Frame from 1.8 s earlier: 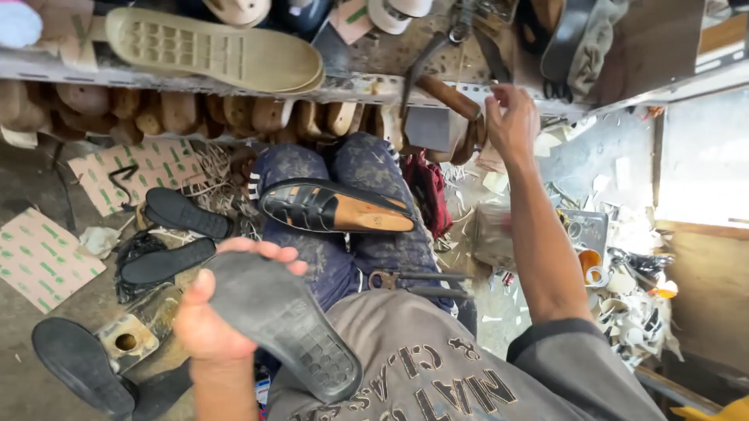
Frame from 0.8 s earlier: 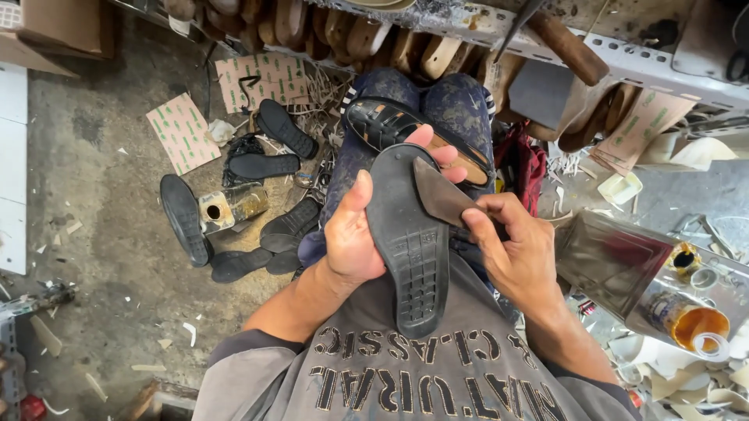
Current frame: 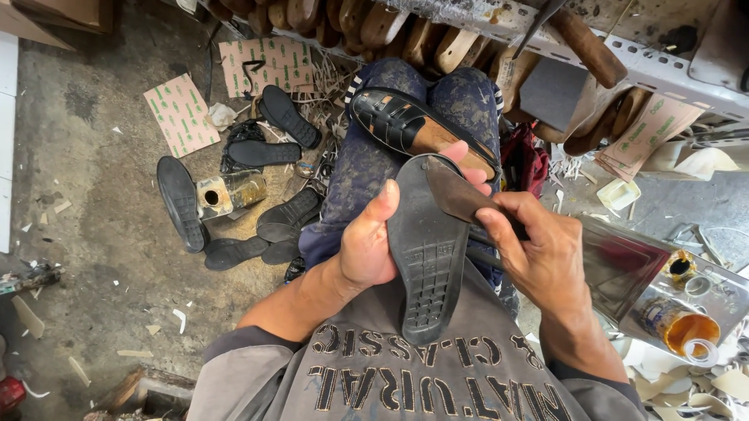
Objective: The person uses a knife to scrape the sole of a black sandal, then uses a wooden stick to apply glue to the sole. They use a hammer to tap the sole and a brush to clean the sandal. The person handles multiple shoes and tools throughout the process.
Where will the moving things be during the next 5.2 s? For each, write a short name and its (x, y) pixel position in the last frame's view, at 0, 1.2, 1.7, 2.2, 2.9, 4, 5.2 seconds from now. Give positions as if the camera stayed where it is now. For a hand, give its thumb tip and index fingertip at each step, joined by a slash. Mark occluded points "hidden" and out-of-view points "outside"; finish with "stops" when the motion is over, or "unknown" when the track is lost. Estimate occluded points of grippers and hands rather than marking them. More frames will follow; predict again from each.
black rubber sole: (429, 248) (362, 162) (342, 166) (338, 185) (352, 195) (387, 200) (397, 215)
broad steel knife: (466, 201) (498, 179) (427, 212) (415, 233) (432, 209) (417, 209) (480, 150)
left hand: (390, 183)/(461, 151) (328, 139)/(365, 78) (278, 164)/(331, 80) (256, 194)/(316, 99) (275, 198)/(335, 118) (337, 165)/(401, 129) (356, 167)/(413, 150)
right hand: (486, 214)/(491, 210) (510, 203)/(503, 183) (444, 251)/(442, 213) (431, 265)/(431, 225) (452, 253)/(449, 208) (439, 229)/(430, 199) (477, 189)/(502, 145)

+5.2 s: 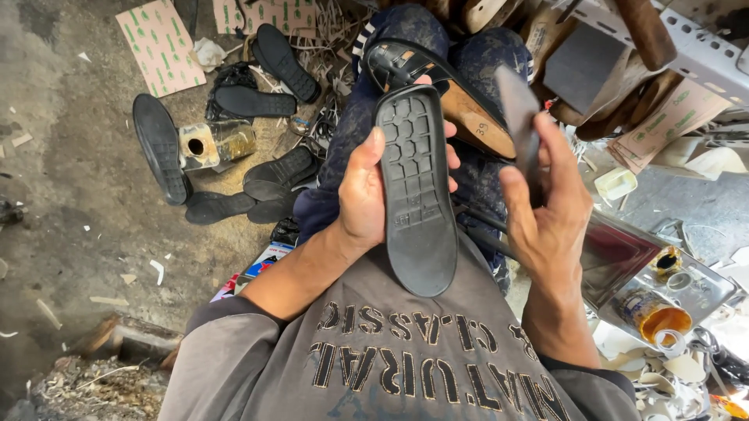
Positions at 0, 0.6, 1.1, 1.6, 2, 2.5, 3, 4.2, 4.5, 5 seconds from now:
black rubber sole: (417, 191) (427, 205) (431, 216) (430, 192) (447, 223) (408, 193) (403, 233) (375, 153) (379, 132) (308, 99)
broad steel knife: (521, 126) (462, 154) (473, 161) (566, 168) (459, 115) (579, 127) (511, 173) outside (725, 24) (729, 3)
left hand: (377, 132)/(442, 119) (384, 142)/(460, 171) (402, 158)/(461, 111) (389, 136)/(463, 136) (426, 161)/(436, 102) (415, 68)/(478, 105) (447, 132)/(459, 205) (225, 136)/(376, 46) (375, 137)/(420, 97) (279, 98)/(309, 34)
right hand: (509, 171)/(545, 124) (478, 192)/(488, 151) (498, 200)/(506, 163) (509, 184)/(530, 161) (454, 126)/(457, 125) (578, 162)/(572, 150) (531, 189)/(551, 180) outside (700, 50)/(748, 19) (633, 38)/(660, 9)

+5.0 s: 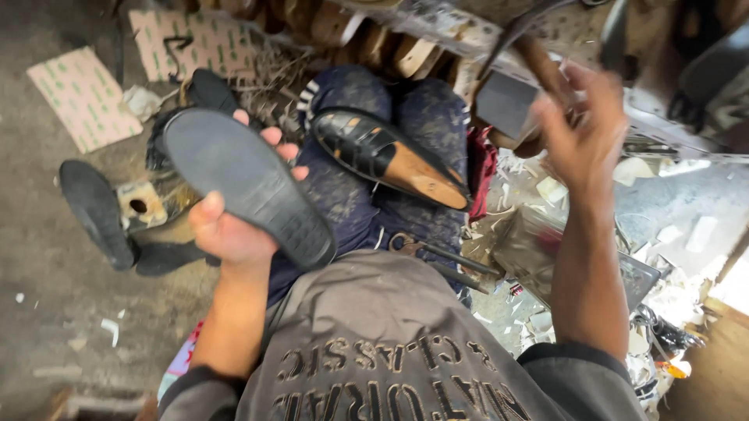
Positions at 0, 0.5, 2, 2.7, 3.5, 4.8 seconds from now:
black rubber sole: (248, 185) (270, 152) (294, 213) (348, 279) (346, 240) (390, 158)
black sandal on wooden last: (390, 158) (388, 152) (329, 209) (367, 254) (384, 246) (361, 136)
left hand: (216, 195)/(242, 118) (208, 148)/(248, 76) (330, 234)/(281, 125) (351, 279)/(332, 177) (399, 290)/(405, 187) (432, 138)/(453, 112)
right hand: (542, 99)/(562, 72) (396, 207)/(422, 144) (359, 258)/(385, 201) (409, 330)/(423, 239) (406, 337)/(411, 227) (460, 156)/(456, 160)

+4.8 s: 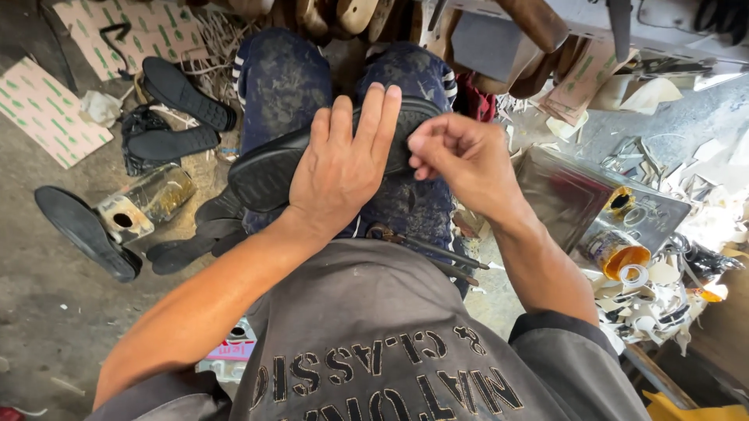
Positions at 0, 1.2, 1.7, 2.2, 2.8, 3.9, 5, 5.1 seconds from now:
black rubber sole: (328, 158) (324, 153) (335, 158) (335, 152) (335, 155) (343, 207) (345, 128) (344, 125)
black sandal on wooden last: (287, 140) (282, 134) (286, 141) (288, 135) (283, 138) (334, 151) (301, 137) (301, 134)
wooden-handled hammer: (529, 19) (529, 19) (517, 51) (470, 165) (479, 186) outside stops
left hand: (375, 124)/(391, 90) (372, 123)/(385, 84) (365, 121)/(389, 86) (368, 119)/(390, 85) (371, 118)/(387, 82) (218, 124)/(290, 92) (312, 165)/(280, 100) (313, 164)/(283, 100)
right hand: (411, 141)/(408, 145) (406, 123)/(414, 132) (495, 52)/(519, 11) (452, 181)/(451, 163) (443, 189)/(446, 176) (381, 161)/(360, 121) (347, 121)/(324, 70) (349, 120)/(329, 69)

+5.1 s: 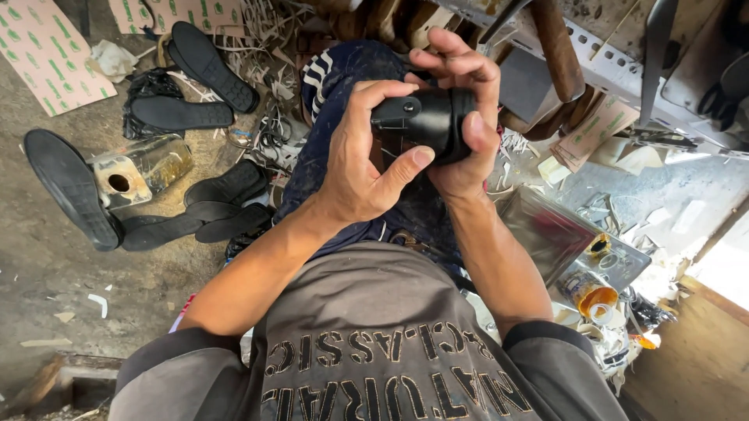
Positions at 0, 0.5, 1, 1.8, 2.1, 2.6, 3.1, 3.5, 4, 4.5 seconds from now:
black rubber sole: (461, 124) (452, 138) (400, 220) (430, 273) (430, 274) (438, 266) (437, 276) (428, 280) (369, 271) (349, 254)
black sandal on wooden last: (415, 124) (411, 141) (386, 188) (423, 235) (425, 236) (433, 230) (434, 242) (426, 246) (375, 216) (351, 210)
thin wooden stick: hidden hidden hidden hidden hidden (653, 168) (520, 340) (502, 318) (458, 277) (434, 186)
left hand: (428, 153)/(406, 90) (426, 172)/(407, 108) (427, 214)/(361, 133) (446, 251)/(441, 205) (447, 252)/(444, 213) (456, 237)/(461, 201) (456, 252)/(460, 212) (450, 256)/(452, 215) (391, 249)/(360, 205) (357, 261)/(303, 209)
right hand: (469, 120)/(452, 73) (494, 89)/(423, 50) (492, 221)/(453, 126) (549, 144)/(568, 104) (617, 22)/(612, 44) (632, 172)/(637, 139) (532, 367)/(500, 321) (516, 336)/(487, 303) (481, 288)/(446, 267) (417, 221)/(413, 180)

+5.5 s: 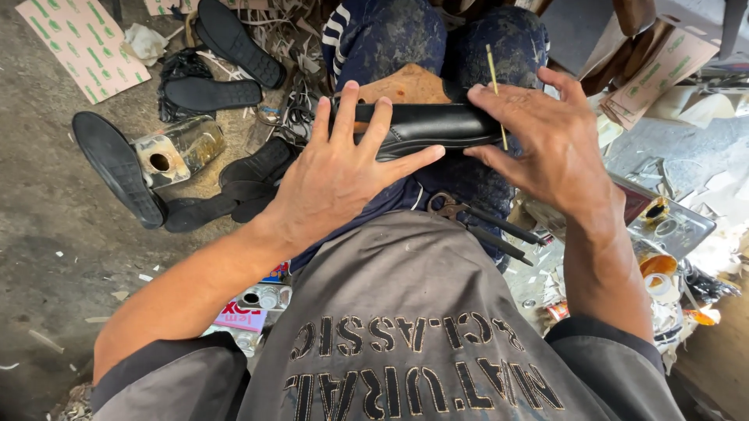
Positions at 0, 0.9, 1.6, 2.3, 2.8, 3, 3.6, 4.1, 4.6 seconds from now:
black rubber sole: (415, 151) (423, 146) (431, 151) (453, 149) (450, 149) (448, 146) (456, 150) (464, 144) (463, 152)
black sandal on wooden last: (415, 117) (421, 114) (431, 115) (449, 115) (449, 115) (451, 113) (456, 113) (462, 110) (464, 116)
thin wooden stick: (496, 97) (503, 167) (533, 101) (563, 155) (576, 152) (569, 153) (593, 135) (590, 121) (572, 92)
left hand: (387, 155)/(443, 147) (382, 153)/(443, 146) (389, 155)/(455, 153) (373, 150)/(459, 154) (390, 155)/(455, 154) (404, 160)/(455, 151) (397, 150)/(458, 151) (387, 140)/(463, 148) (368, 149)/(426, 127)
right hand: (466, 148)/(478, 94) (510, 171)/(487, 168) (495, 149)/(515, 99) (572, 159)/(540, 156) (590, 155)/(554, 150) (585, 161)/(548, 154) (620, 130)/(572, 131) (617, 113)/(573, 115) (530, 147)/(556, 95)

